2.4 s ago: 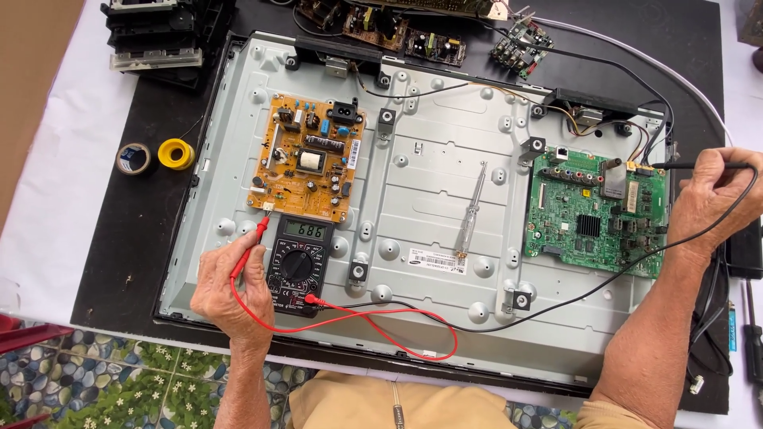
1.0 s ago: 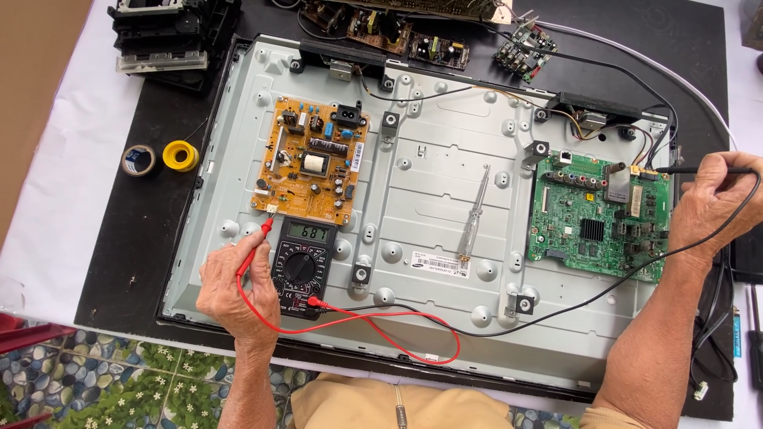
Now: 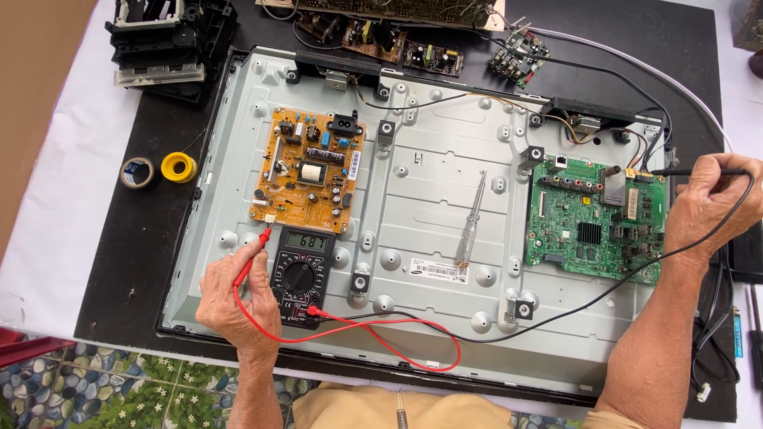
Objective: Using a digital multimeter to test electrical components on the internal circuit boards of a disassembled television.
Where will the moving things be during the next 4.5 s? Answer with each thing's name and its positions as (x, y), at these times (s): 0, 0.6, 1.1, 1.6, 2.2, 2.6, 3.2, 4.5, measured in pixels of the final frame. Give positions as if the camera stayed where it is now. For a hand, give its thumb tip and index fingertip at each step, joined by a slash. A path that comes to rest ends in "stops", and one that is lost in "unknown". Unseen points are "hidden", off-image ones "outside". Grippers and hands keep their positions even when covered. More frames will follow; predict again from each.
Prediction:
right hand: (713, 161)/(709, 165) (713, 159)/(711, 163) (713, 158)/(708, 164) (712, 158)/(707, 166) (713, 160)/(704, 168) (710, 163)/(699, 172) (710, 162)/(694, 177) (710, 160)/(686, 191)

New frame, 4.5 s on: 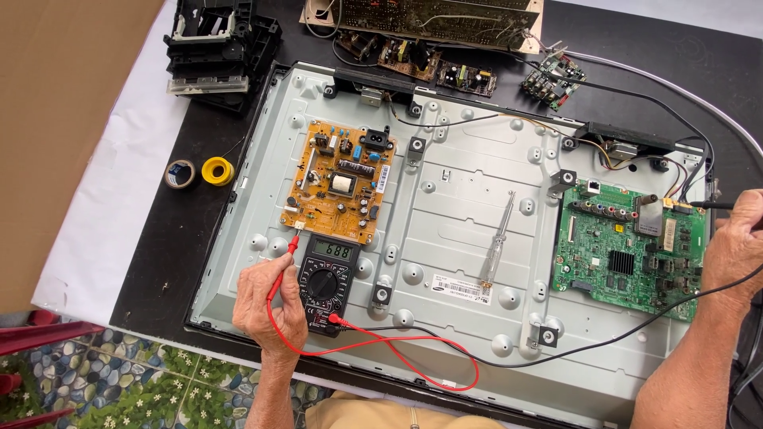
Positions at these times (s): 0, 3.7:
right hand: (757, 193)/(729, 224) (734, 216)/(747, 182)

